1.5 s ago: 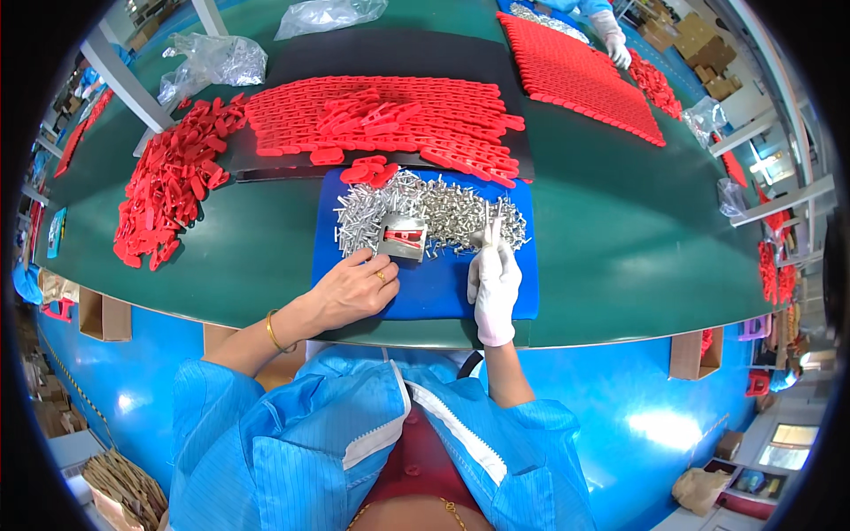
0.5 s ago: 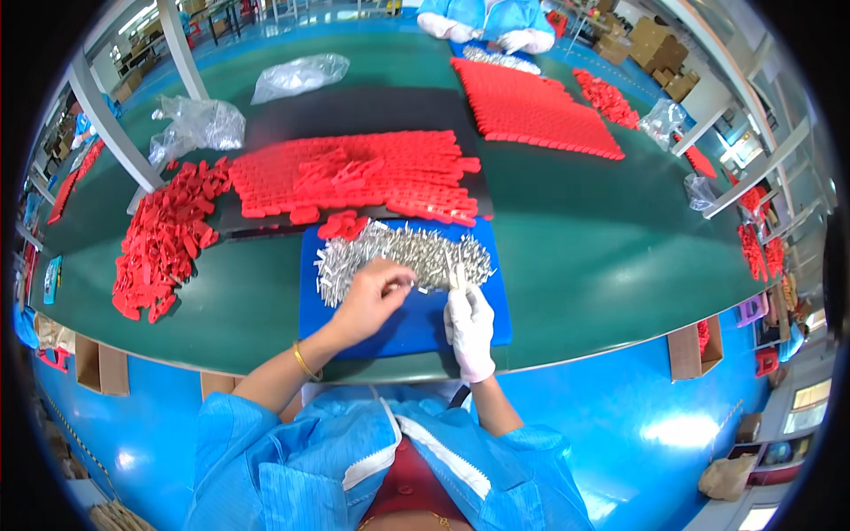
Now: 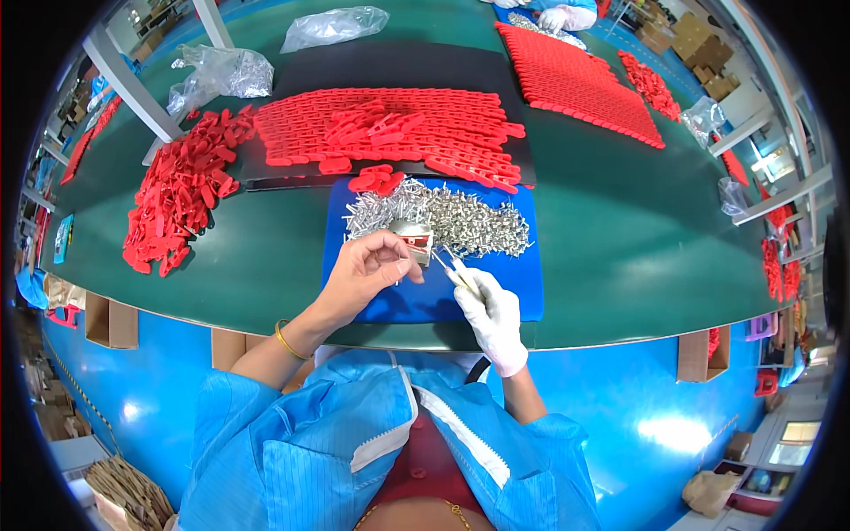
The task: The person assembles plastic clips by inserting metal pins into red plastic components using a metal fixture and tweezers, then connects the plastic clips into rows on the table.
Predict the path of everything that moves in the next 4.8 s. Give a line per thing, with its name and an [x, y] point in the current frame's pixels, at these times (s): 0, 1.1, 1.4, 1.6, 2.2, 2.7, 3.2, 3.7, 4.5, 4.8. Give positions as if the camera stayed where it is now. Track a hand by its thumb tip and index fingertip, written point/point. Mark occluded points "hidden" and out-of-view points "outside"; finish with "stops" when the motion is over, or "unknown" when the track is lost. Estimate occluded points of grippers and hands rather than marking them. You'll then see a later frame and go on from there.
tweezers with cream handle: [458, 272] [445, 281] [446, 283] [444, 285] [454, 270] [461, 260] [458, 265] [432, 274] [447, 273] [441, 277]
left hand: [408, 272]/[413, 260] [402, 266]/[414, 272] [402, 269]/[413, 272] [405, 272]/[415, 272] [395, 250]/[415, 240] [558, 523]/outside [427, 310]/[443, 302] [396, 234]/[425, 238] [394, 241]/[412, 250] [404, 262]/[413, 268]
right hand: [458, 293]/[459, 276] [447, 304]/[451, 281] [449, 305]/[453, 282] [449, 309]/[453, 286] [446, 286]/[450, 267] [454, 283]/[458, 268] [453, 284]/[458, 265] [428, 294]/[438, 273] [456, 288]/[461, 271] [451, 289]/[462, 274]

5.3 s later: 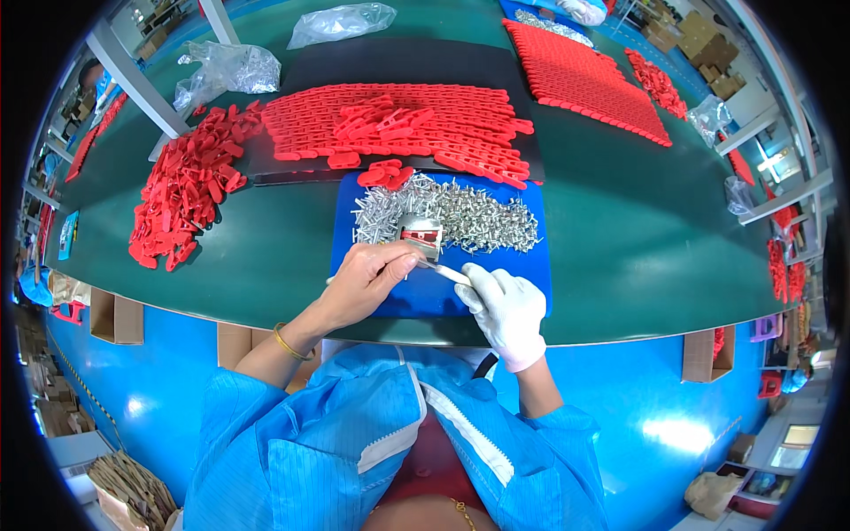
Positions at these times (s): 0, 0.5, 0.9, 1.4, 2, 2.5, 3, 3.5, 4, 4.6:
tweezers with cream handle: [449, 273] [444, 264] [407, 282] [464, 268] [451, 248] [449, 245] [449, 248] [448, 249] [449, 248] [453, 336]
red plastic clip: [421, 235] [421, 235] [421, 235] [421, 235] [421, 235] [421, 235] [421, 235] [421, 235] [423, 242] [414, 334]
small metal spring: [421, 262] [411, 244] [384, 245] [447, 250] [428, 241] hidden hidden hidden hidden hidden
left hand: [413, 262]/[422, 266] [437, 251]/[452, 266] [407, 237]/[422, 254] [405, 285]/[407, 278] [413, 238]/[416, 230] [417, 236]/[421, 231] [409, 261]/[425, 238] [402, 263]/[423, 234] [409, 255]/[425, 230] [403, 328]/[400, 317]
right hand: [460, 286]/[472, 270] [452, 286]/[457, 264] [405, 302]/[410, 276] [470, 290]/[467, 277] [466, 260]/[476, 262] [461, 257]/[471, 259] [456, 262]/[466, 255] [457, 261]/[467, 255] [460, 261]/[472, 255] [477, 339]/[484, 321]

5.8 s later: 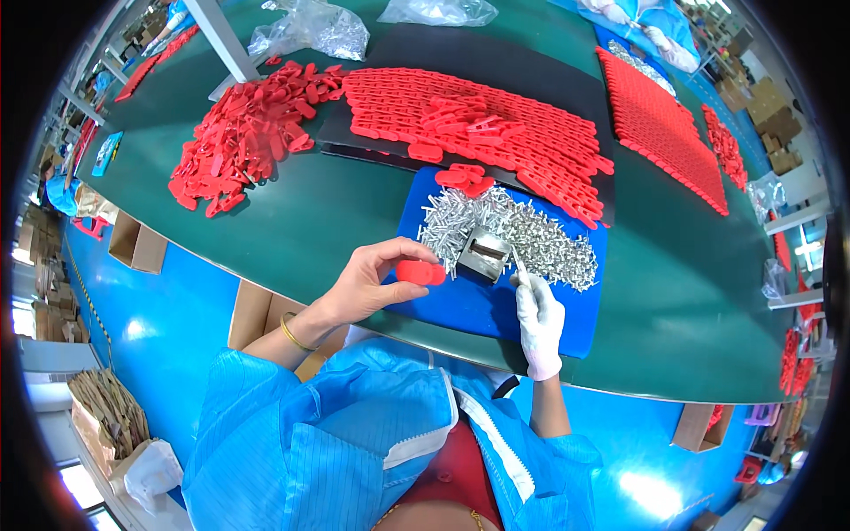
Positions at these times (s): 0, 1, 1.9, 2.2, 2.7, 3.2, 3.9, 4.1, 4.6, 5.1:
tweezers with cream handle: [521, 271] [517, 273] [520, 274] [543, 272] [554, 275] [570, 276] [562, 282] [531, 298] [515, 299] [518, 305]
red plastic clip: [450, 178] [461, 180] [473, 232] [507, 254] [495, 256] hidden hidden hidden [502, 261] [502, 261]
small metal spring: hidden hidden hidden hidden hidden hidden [530, 268] [499, 270] [485, 272] [493, 273]
left hand: [426, 294]/[434, 265] [452, 204]/[460, 188] [471, 238]/[469, 227] [497, 262]/[499, 255] [470, 272]/[490, 263] [510, 279]/[521, 269] [519, 276]/[529, 269] [488, 284]/[502, 270] [471, 285]/[488, 276] [494, 280]/[505, 274]
right hand: [515, 289]/[516, 280] [510, 294]/[515, 280] [513, 293]/[516, 279] [535, 288]/[526, 278] [540, 289]/[532, 280] [557, 291]/[549, 280] [551, 299]/[545, 285] [527, 321]/[528, 305] [509, 324]/[518, 305] [515, 316]/[523, 301]

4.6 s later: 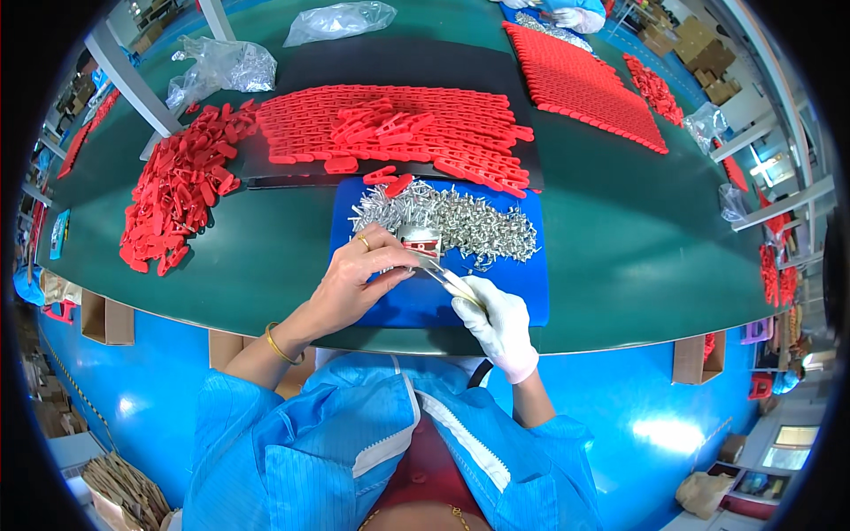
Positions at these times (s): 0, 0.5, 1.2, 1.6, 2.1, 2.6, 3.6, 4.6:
tweezers with cream handle: [454, 283] [457, 288] [452, 273] [449, 274] [443, 273] [417, 277] [466, 266] [451, 253]
small metal spring: [417, 264] [423, 263] [417, 253] [418, 257] [419, 256] [399, 243] [444, 252] hidden
left hand: [406, 279]/[418, 266] [422, 269]/[431, 261] [404, 252]/[421, 251] [406, 262]/[420, 259] [417, 260]/[433, 248] [414, 241]/[440, 243] [382, 237]/[386, 233] [423, 248]/[426, 247]
right hand: [454, 307]/[459, 287] [458, 299]/[461, 283] [463, 288]/[471, 271] [461, 289]/[471, 271] [459, 285]/[466, 269] [407, 302]/[416, 270] [476, 282]/[478, 267] [458, 266]/[462, 257]

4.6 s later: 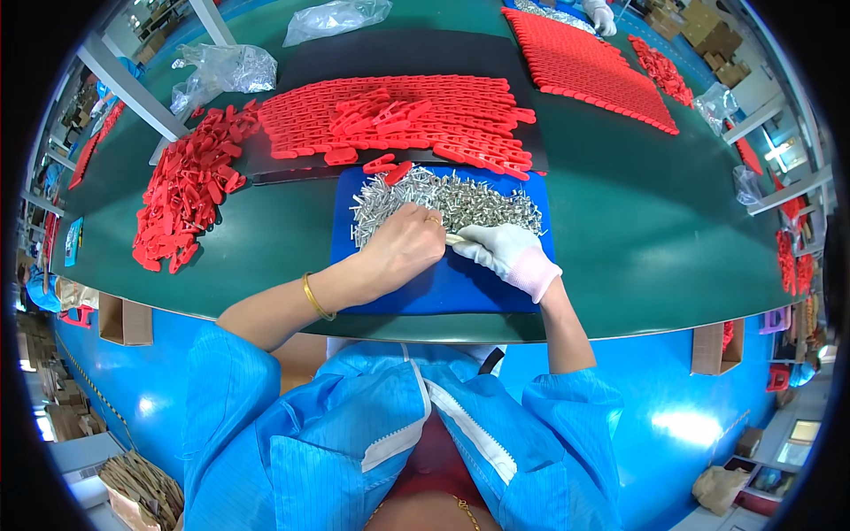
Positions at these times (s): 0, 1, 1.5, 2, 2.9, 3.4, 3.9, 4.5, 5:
tweezers with cream handle: [454, 239] [450, 238] [452, 238] [455, 295] [516, 258] [476, 249] [470, 251] [395, 258] [442, 232]
red plastic clip: [425, 233] [425, 233] [430, 233] [417, 293] [241, 240] [250, 254] [306, 275] [376, 304] [313, 239]
left hand: [425, 235]/[428, 233] [405, 257]/[424, 228] [405, 252]/[424, 223] [421, 302]/[425, 299] [227, 236]/[260, 227] [237, 243]/[283, 250] [300, 268]/[339, 280] [380, 308]/[389, 305] [299, 234]/[335, 245]
right hand: [461, 251]/[466, 243] [462, 254]/[476, 242] [461, 249]/[469, 246] [472, 307]/[474, 278] [521, 275]/[527, 255] [472, 267]/[476, 246] [440, 275]/[443, 248] [382, 304]/[379, 287] [424, 261]/[421, 240]

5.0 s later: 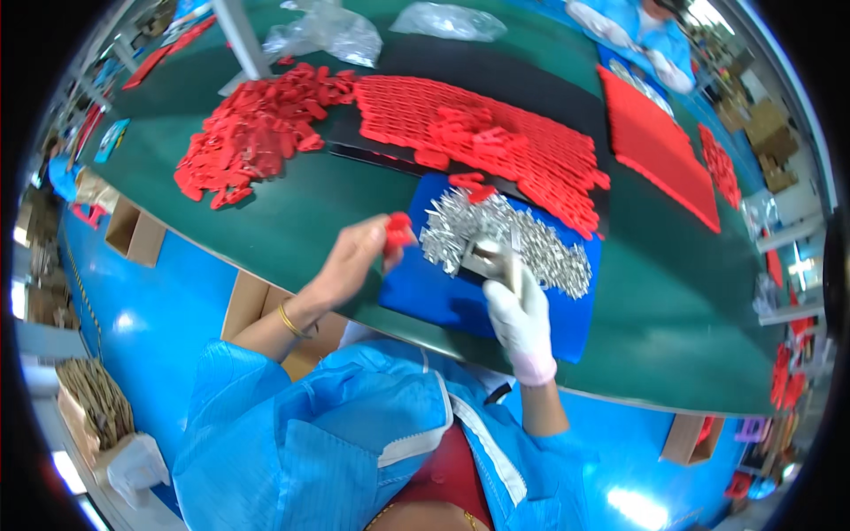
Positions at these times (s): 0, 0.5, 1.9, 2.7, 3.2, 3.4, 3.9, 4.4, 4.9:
tweezers with cream handle: [514, 267] [552, 286] [557, 285] [553, 287] [559, 287] [555, 285] [556, 290] stops
left hand: [382, 222]/[409, 245] [409, 239]/[447, 193] [606, 519]/[667, 501] [593, 519]/[642, 517] [586, 518]/[627, 521] [574, 519]/[614, 524] [559, 515]/[593, 525] [503, 496]/[540, 499] [493, 378]/[519, 373]
right hand: [490, 288]/[490, 267] [532, 300]/[535, 287] [545, 296]/[543, 282] [535, 298]/[535, 282] [542, 299]/[543, 284] [542, 300]/[541, 284] [543, 298]/[543, 282] [547, 294]/[547, 279] [546, 300]/[546, 286]

